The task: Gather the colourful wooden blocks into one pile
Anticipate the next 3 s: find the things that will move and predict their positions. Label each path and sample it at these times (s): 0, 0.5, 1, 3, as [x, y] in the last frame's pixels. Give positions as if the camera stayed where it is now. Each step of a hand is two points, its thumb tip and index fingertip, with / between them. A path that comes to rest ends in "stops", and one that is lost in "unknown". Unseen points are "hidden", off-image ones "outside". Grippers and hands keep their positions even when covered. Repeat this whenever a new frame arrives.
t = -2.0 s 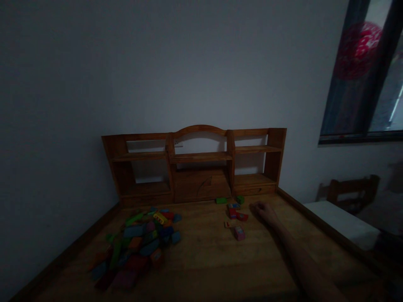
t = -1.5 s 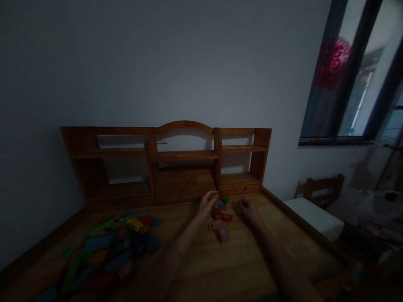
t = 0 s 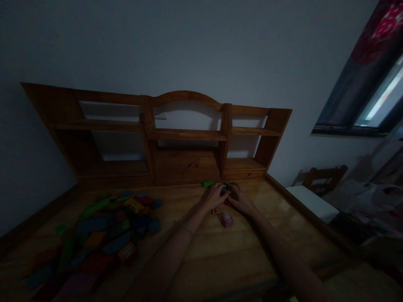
small green block: [228, 185] [228, 185] [228, 185] [236, 185]
left hand: [229, 192]/[228, 188] [231, 192]/[231, 192] [230, 192]/[231, 194] [221, 187]/[216, 192]
right hand: [227, 196]/[226, 184] [226, 197]/[227, 183] [226, 197]/[226, 183] [234, 188]/[234, 186]

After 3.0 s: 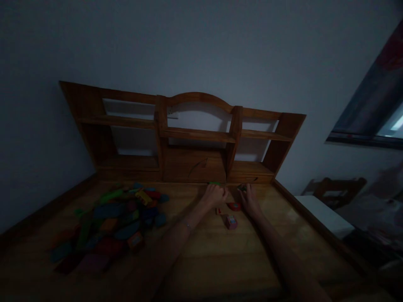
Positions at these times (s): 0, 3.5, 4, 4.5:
chunky red block: [224, 192] [93, 204] stops
right hand: [240, 190]/[240, 188] [238, 193]/[238, 185] [238, 193]/[239, 185] [233, 201]/[233, 187]

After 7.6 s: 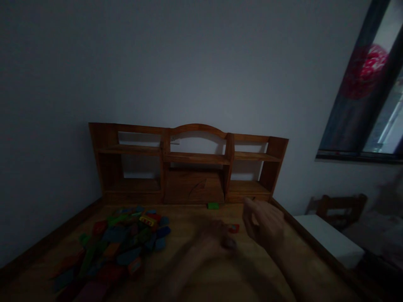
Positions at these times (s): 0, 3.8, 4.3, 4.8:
pink picture cube: [229, 242] [146, 205] stops
left hand: [235, 255]/[231, 228] [120, 213]/[133, 205] [117, 301]/[114, 272] [115, 298]/[113, 268]
right hand: [248, 214]/[240, 204] [122, 254]/[128, 243] [106, 254]/[118, 240] [111, 259]/[111, 228]

